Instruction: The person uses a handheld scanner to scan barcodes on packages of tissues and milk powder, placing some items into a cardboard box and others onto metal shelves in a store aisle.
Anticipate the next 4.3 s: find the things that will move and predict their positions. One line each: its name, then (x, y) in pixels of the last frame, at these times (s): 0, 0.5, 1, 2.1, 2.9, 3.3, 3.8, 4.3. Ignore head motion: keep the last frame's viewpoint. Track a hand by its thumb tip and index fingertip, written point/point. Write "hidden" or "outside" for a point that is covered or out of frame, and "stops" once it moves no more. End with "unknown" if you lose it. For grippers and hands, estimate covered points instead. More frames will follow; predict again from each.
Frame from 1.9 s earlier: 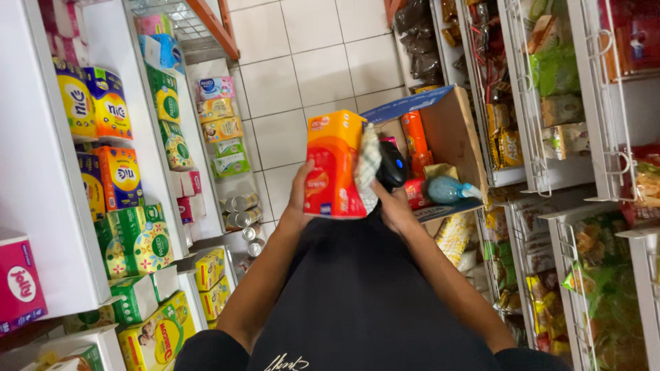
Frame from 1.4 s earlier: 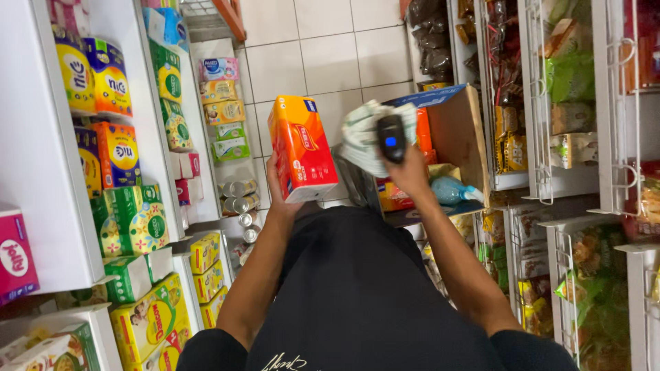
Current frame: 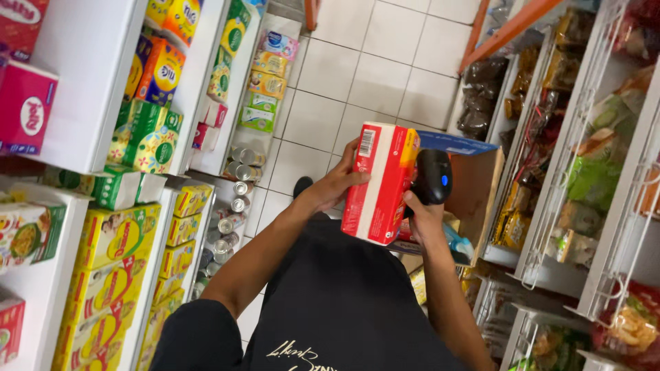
black handheld barcode scanner: (432, 176) (327, 185) (309, 138) (186, 43) outside outside outside (218, 24)
red and orange tissue pack: (379, 182) (270, 156) (223, 119) outside outside outside outside outside
left hand: (371, 177)/(368, 136) (279, 166)/(262, 110) (232, 157)/(203, 97) (4, 65)/outside outside outside outside (183, 47)/(180, 40)
right hand: (406, 194)/(419, 171) (317, 204)/(323, 179) (288, 148)/(294, 132) (161, 63)/(166, 35) outside outside outside (191, 39)/(196, 31)

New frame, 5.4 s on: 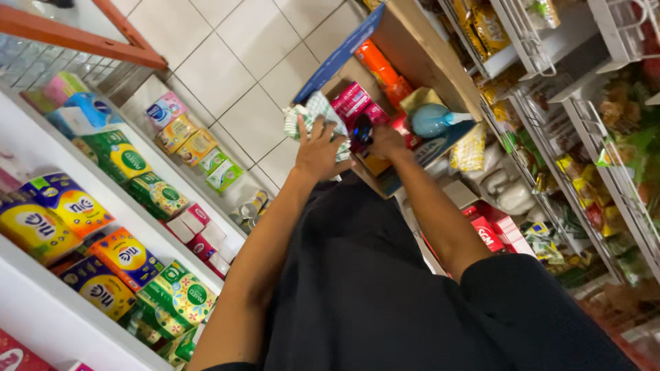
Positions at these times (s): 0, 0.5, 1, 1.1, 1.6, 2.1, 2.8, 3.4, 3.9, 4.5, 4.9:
black handheld barcode scanner: (362, 132) (352, 137) (373, 96) (382, 89) (418, 88) (391, 67) (340, 123) (322, 130) (307, 167) (325, 120) (323, 118)
green and white checkered cloth: (315, 122) (311, 121) (316, 118) (317, 118) (310, 121) (267, 139) (267, 139) (267, 139) (267, 139) (301, 141) (292, 159)
red and orange tissue pack: (402, 129) (396, 130) (371, 134) (368, 129) (371, 113) (336, 109) (296, 154) (289, 180) (273, 178) (274, 181) (276, 161)
left hand: (354, 165)/(345, 139) (350, 160)/(340, 136) (352, 159)/(344, 136) (352, 159)/(342, 130) (351, 153)/(333, 109) (339, 136)/(293, 96) (283, 158)/(283, 142) (283, 182)/(257, 145) (276, 183)/(238, 146) (264, 178)/(247, 157) (266, 156)/(245, 141)
right hand: (369, 150)/(375, 134) (361, 153)/(365, 129) (360, 118)/(379, 92) (370, 115)/(385, 94) (394, 102)/(400, 96) (377, 87)/(379, 80) (318, 152)/(322, 132) (303, 160)/(308, 146) (307, 192)/(304, 169) (324, 137)/(327, 116) (311, 151)/(315, 128)

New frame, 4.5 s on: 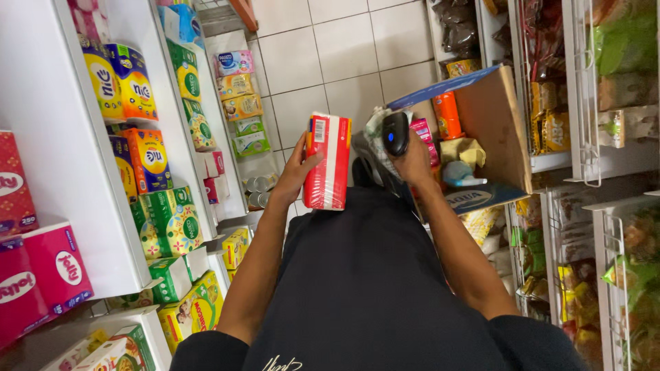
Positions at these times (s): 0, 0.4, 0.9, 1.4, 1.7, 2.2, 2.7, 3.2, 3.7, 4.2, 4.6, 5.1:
black handheld barcode scanner: (395, 133) (404, 130) (357, 137) (401, 109) (406, 135) (403, 137) (406, 137) (401, 131) (392, 133) (429, 121) (393, 135) (400, 133)
green and white checkered cloth: (375, 139) (372, 149) (351, 169) (376, 128) (378, 144) (376, 146) (379, 153) (379, 160) (374, 157) (382, 147) (370, 143) (367, 147)
red and orange tissue pack: (327, 162) (342, 145) (324, 121) (336, 131) (335, 141) (334, 143) (337, 139) (332, 147) (326, 143) (323, 143) (311, 156) (313, 153)
left hand: (322, 155)/(311, 130) (339, 136)/(319, 115) (329, 125)/(291, 96) (315, 127)/(320, 107) (298, 122)/(324, 117) (302, 126)/(339, 126) (310, 123)/(349, 121) (304, 128)/(338, 120) (304, 130)/(337, 122) (303, 127)/(336, 118) (294, 147)/(322, 139) (288, 155)/(314, 145)
right hand: (386, 147)/(399, 131) (378, 152)/(390, 135) (345, 158)/(349, 142) (376, 129)/(393, 111) (378, 150)/(386, 135) (375, 152)/(386, 131) (383, 150)/(386, 133) (383, 149)/(386, 134) (375, 152)/(373, 140) (409, 131)/(418, 125) (377, 151)/(394, 136) (385, 147)/(399, 132)

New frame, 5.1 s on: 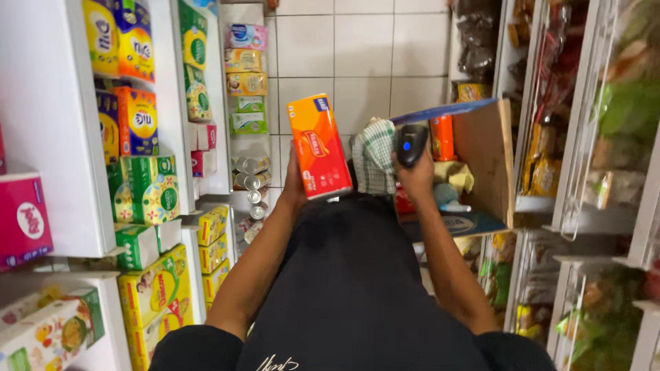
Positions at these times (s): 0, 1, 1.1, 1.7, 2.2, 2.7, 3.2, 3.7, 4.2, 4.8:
black handheld barcode scanner: (410, 144) (262, 137) (245, 124) (54, 136) outside outside outside outside outside outside
green and white checkered cloth: (375, 153) (391, 141) stops
red and orange tissue pack: (320, 146) (150, 161) (137, 160) outside outside outside outside outside outside outside
left hand: (294, 144)/(322, 139) (107, 179)/(34, 153) (74, 186)/(35, 166) outside outside outside outside outside outside outside
right hand: (393, 155)/(409, 142) (248, 160)/(250, 139) (229, 148)/(236, 126) (45, 189)/(12, 130) outside outside outside outside outside outside

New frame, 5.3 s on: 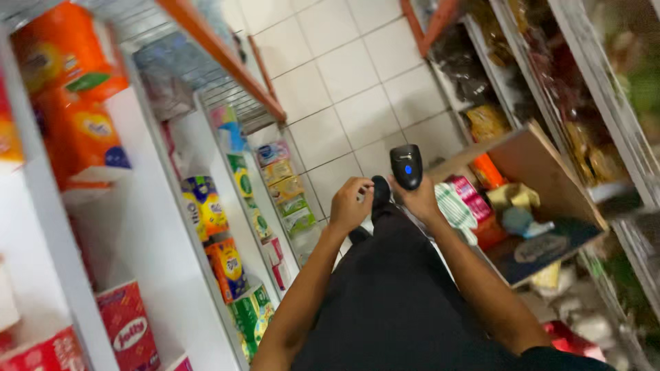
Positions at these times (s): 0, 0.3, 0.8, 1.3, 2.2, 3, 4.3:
black handheld barcode scanner: (406, 166) (521, 182) (481, 175) (465, 153) (540, 173) (517, 157) (544, 194)
green and white checkered cloth: (454, 209) (454, 209) (427, 183) (430, 179) (437, 179) (447, 174) (471, 150)
light blue spray bottle: (521, 222) (521, 222) (521, 222) (521, 222) (550, 189) (498, 142) (516, 129)
yellow cloth: (513, 196) (513, 196) (513, 196) (513, 196) (513, 196) (513, 196) (523, 177)
left hand: (372, 189)/(370, 184) (457, 212)/(467, 192) (454, 188)/(459, 184) (464, 175)/(465, 172) (459, 199)/(472, 181) (470, 197)/(476, 179) (515, 167)/(518, 163)
right hand: (389, 178)/(394, 174) (498, 182)/(503, 181) (466, 182)/(468, 187) (456, 161)/(457, 158) (523, 178)/(537, 172) (500, 162)/(506, 160) (525, 190)/(526, 189)

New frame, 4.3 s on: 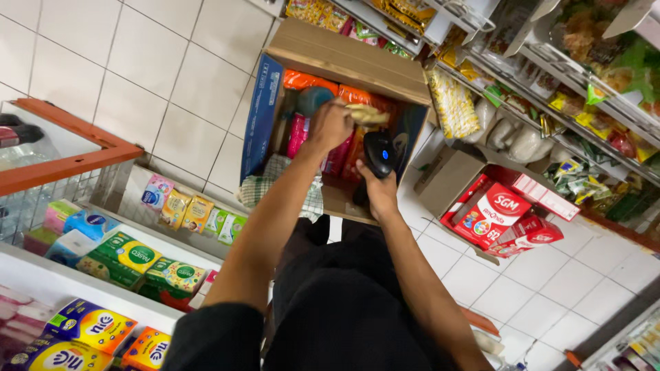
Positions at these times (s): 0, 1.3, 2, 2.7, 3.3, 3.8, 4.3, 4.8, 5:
black handheld barcode scanner: (378, 154) (402, 168) (399, 166) (402, 162) (402, 159) (402, 189) (396, 199) (393, 202) (401, 185)
red and orange tissue pack: (355, 155) (355, 155) (356, 136) (346, 133) (336, 121) (289, 167) (308, 181) (304, 180) (309, 168)
yellow cloth: (363, 113) (282, 99) stops
left hand: (346, 116)/(347, 106) (345, 124)/(352, 107) (349, 130)/(356, 120) (345, 156)/(341, 120) (337, 158)/(303, 132) (253, 252)/(213, 213) (239, 259)/(243, 230) (225, 266)/(260, 252) (243, 252)/(256, 229)
right hand: (358, 162)/(360, 155) (384, 168)/(379, 155) (383, 167)/(377, 153) (384, 167)/(377, 154) (379, 171)/(385, 158) (382, 201)/(378, 180) (374, 218)/(377, 188) (361, 230)/(378, 197) (363, 212)/(380, 180)

